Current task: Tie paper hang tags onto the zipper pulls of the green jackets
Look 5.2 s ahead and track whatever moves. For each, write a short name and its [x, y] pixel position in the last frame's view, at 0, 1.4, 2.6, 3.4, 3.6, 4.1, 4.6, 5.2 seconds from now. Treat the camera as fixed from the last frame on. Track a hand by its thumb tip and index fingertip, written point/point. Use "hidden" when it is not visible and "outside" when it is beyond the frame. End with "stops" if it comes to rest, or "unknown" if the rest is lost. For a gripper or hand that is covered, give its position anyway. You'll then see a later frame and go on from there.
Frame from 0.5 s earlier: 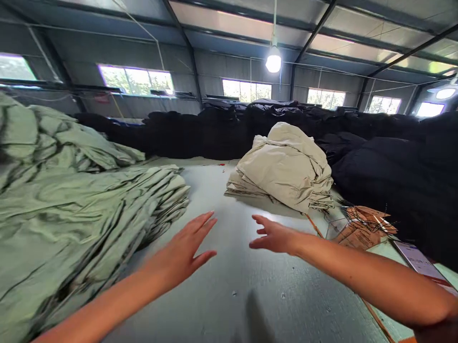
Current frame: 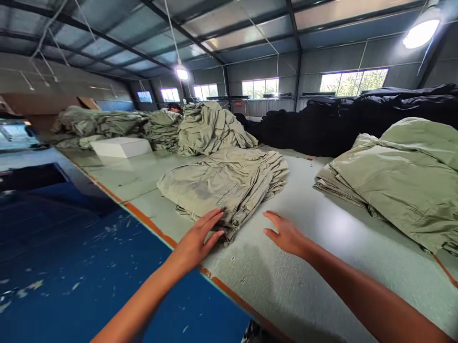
green hooded jacket: [218, 181] [294, 264] [333, 287] [400, 266] stops
left hand: [223, 232]/[227, 215] [226, 234]/[227, 211] [318, 223]/[317, 217] [416, 287]/[437, 275] outside outside outside outside
right hand: [265, 231]/[261, 214] [449, 271]/[434, 284] [389, 315]/[384, 294] outside outside outside outside outside

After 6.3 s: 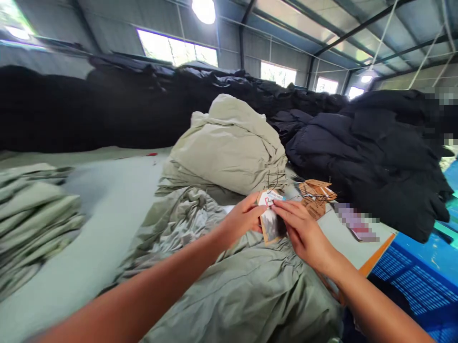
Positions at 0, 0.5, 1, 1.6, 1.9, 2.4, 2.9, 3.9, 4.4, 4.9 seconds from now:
green hooded jacket: [222, 281] [222, 281] [144, 331] [166, 292] [163, 295] [162, 295] [156, 286] [159, 294] [160, 296] [164, 301]
paper hang tag set with string: [270, 217] [216, 296] [209, 308] [210, 290] [213, 295] [216, 300] [204, 293] [212, 292] [209, 288] [211, 295]
left hand: [268, 208]/[273, 197] [212, 282]/[223, 254] [175, 270]/[188, 270] [184, 250]/[185, 247] [181, 246]/[181, 249] [179, 243]/[177, 245] [181, 240]/[182, 247] [174, 275]/[170, 273] [184, 268]/[188, 261] [180, 252]/[189, 254]
right hand: [288, 224]/[270, 209] [210, 237]/[214, 247] [197, 260]/[207, 267] [196, 254]/[195, 260] [198, 259]/[197, 266] [197, 269]/[202, 279] [196, 252]/[193, 265] [200, 250]/[199, 257] [202, 247]/[200, 257] [201, 257]/[198, 265]

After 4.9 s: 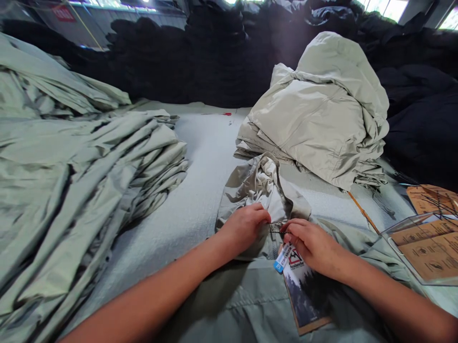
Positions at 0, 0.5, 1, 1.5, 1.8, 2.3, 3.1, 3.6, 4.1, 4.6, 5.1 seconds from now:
paper hang tag set with string: [304, 289] [306, 292] [307, 293] [306, 294] [307, 299] [306, 287] [308, 288] [308, 290] [307, 290] [303, 281] [303, 281]
left hand: [264, 220]/[269, 225] [261, 225]/[267, 230] [264, 225]/[269, 230] [269, 222]/[271, 227] [273, 219]/[272, 223] [275, 220]/[275, 223] [277, 221]/[277, 224] [277, 219]/[278, 224] [277, 221]/[273, 227] [282, 211]/[277, 218] [282, 217]/[281, 216]
right hand: [288, 237]/[283, 244] [287, 234]/[285, 244] [289, 241]/[280, 243] [288, 240]/[280, 243] [287, 235]/[279, 240] [287, 227]/[280, 226] [287, 228]/[288, 232] [287, 229]/[289, 233] [285, 227]/[284, 231] [285, 219]/[287, 222] [280, 226]/[282, 224]

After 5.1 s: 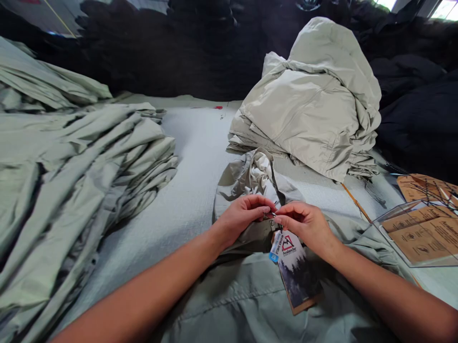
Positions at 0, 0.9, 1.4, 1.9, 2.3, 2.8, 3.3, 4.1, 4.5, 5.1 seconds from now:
paper hang tag set with string: [298, 272] [298, 271] [296, 271] [297, 271] [297, 271] [286, 268] [278, 260] [277, 254] [271, 257] [272, 264]
left hand: [276, 210]/[275, 210] [281, 213]/[276, 211] [282, 211]/[277, 212] [282, 214]/[277, 216] [283, 215]/[278, 217] [280, 215]/[278, 216] [282, 210]/[277, 217] [269, 213]/[274, 215] [275, 211]/[280, 214] [277, 217]/[282, 223]
right hand: [274, 219]/[276, 218] [278, 220]/[281, 225] [279, 211]/[280, 213] [279, 213]/[276, 211] [279, 214]/[279, 213] [288, 202]/[288, 204] [282, 217]/[277, 217] [280, 219]/[275, 222] [282, 209]/[280, 212] [281, 223]/[281, 221]

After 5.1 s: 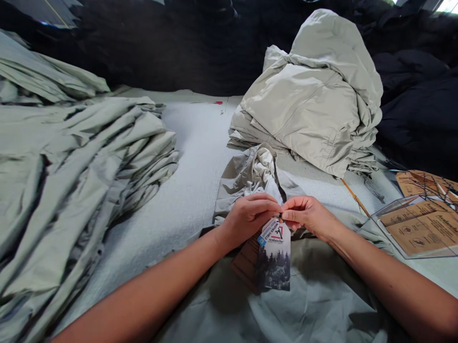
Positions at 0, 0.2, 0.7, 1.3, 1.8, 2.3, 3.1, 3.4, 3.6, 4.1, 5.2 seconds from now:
left hand: [278, 209]/[283, 216] [275, 207]/[278, 209] [281, 205]/[280, 206] [275, 204]/[278, 208] [275, 210]/[276, 212] [268, 206]/[270, 212] [283, 209]/[279, 215] [282, 212]/[278, 218] [282, 217]/[280, 222] [282, 214]/[277, 220] [275, 218]/[272, 225]
right hand: [282, 216]/[281, 214] [280, 209]/[280, 209] [281, 206]/[280, 212] [280, 206]/[280, 209] [278, 208]/[279, 212] [280, 216]/[276, 219] [291, 207]/[276, 202] [285, 210]/[283, 212] [286, 210]/[289, 220] [287, 213]/[276, 204] [281, 218]/[283, 221]

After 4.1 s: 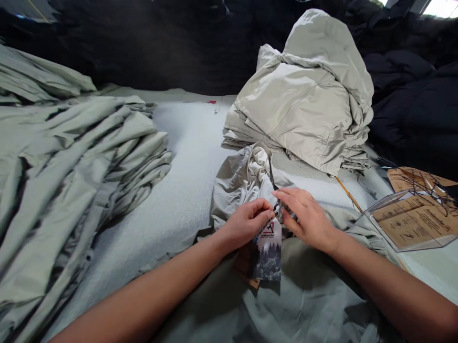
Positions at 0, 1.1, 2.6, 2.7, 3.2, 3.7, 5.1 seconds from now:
green hooded jacket: [259, 281] [259, 281] [259, 281] [259, 281] [267, 275] [266, 283] [269, 263]
paper hang tag set with string: [267, 250] [262, 251] [249, 249] [248, 249] [268, 198] [260, 200] hidden
left hand: [277, 213]/[273, 219] [270, 217]/[267, 224] [246, 223]/[259, 220] [238, 224]/[253, 217] [243, 219]/[245, 217] [239, 239]/[252, 243] unknown
right hand: [282, 211]/[271, 203] [277, 217]/[279, 220] [262, 234]/[265, 224] [262, 235]/[264, 223] [278, 191]/[275, 182] [266, 178]/[264, 176] [341, 266]/[328, 237]

